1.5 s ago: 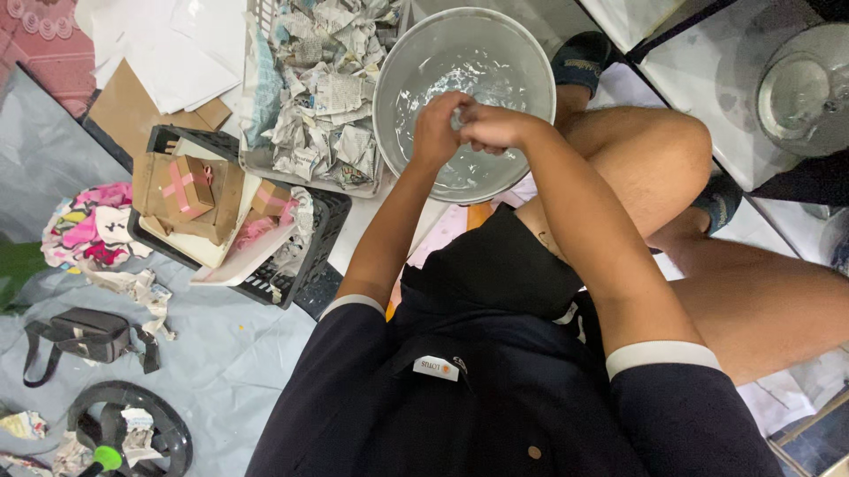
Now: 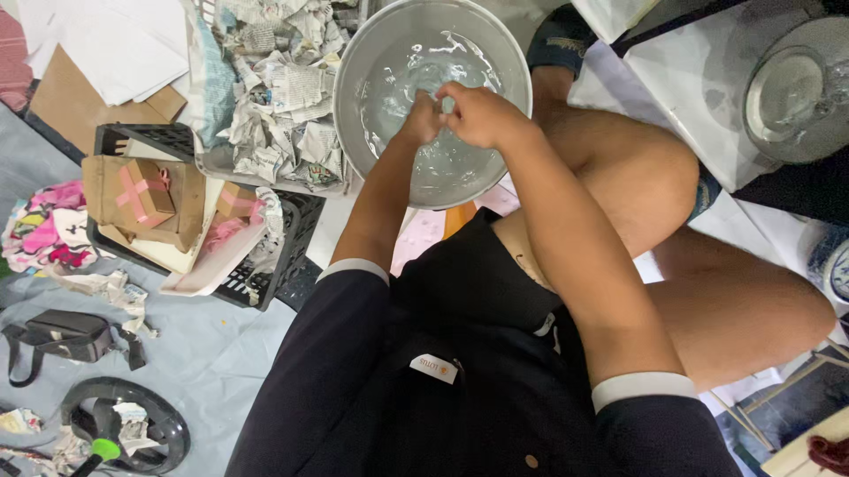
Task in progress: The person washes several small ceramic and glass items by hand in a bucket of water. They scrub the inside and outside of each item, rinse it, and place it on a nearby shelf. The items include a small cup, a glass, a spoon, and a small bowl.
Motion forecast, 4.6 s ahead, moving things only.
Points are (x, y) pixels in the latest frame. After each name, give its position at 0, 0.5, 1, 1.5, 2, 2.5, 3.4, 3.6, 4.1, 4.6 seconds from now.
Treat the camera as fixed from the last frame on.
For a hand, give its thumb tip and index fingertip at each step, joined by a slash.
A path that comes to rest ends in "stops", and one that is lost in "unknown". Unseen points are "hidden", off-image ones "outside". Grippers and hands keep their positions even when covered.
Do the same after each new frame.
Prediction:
small clear glass cup: (446, 106) (445, 108) (440, 109) (432, 95) (424, 96) (431, 100) (433, 109) (434, 108) (441, 96) (454, 91)
left hand: (458, 106)/(435, 73) (456, 121)/(451, 99) (466, 121)/(453, 90) (447, 97)/(442, 69) (438, 110)/(427, 82) (436, 115)/(431, 86) (442, 122)/(444, 100) (439, 121)/(437, 100) (444, 111)/(434, 87) (429, 126)/(419, 115)
right hand: (445, 120)/(441, 95) (444, 118)/(438, 98) (440, 119)/(433, 100) (442, 96)/(428, 82) (449, 107)/(428, 100) (447, 119)/(433, 104) (459, 130)/(441, 106) (442, 122)/(443, 103) (463, 96)/(450, 86) (460, 101)/(450, 92)

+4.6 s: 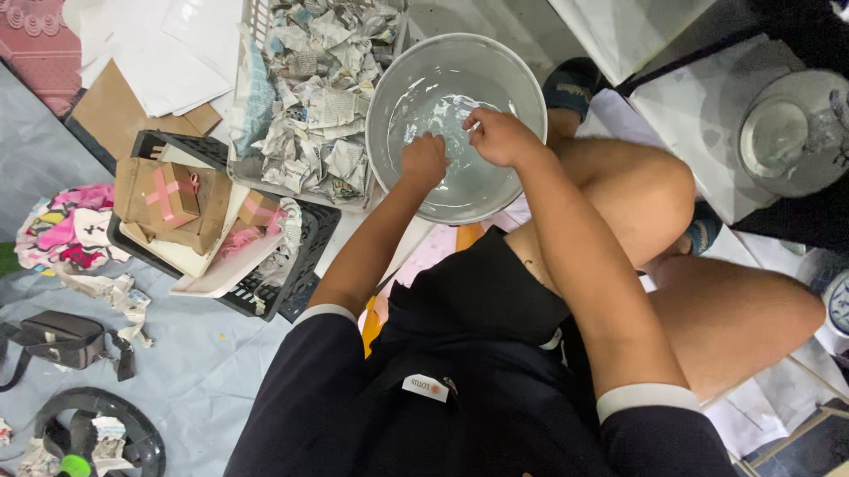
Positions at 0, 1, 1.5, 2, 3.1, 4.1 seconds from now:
small clear glass cup: (474, 127) (450, 115) (452, 106) (458, 114) (483, 115) (465, 139)
left hand: (447, 159)/(438, 148) (463, 129)/(457, 106) (457, 117)/(453, 94) (461, 126)/(458, 100) (453, 118)/(446, 149) (466, 108)/(472, 134)
right hand: (479, 136)/(469, 128) (498, 121)/(470, 109) (489, 135)/(459, 108) (465, 142)/(456, 127) (478, 119)/(475, 116) (465, 146)/(461, 136)

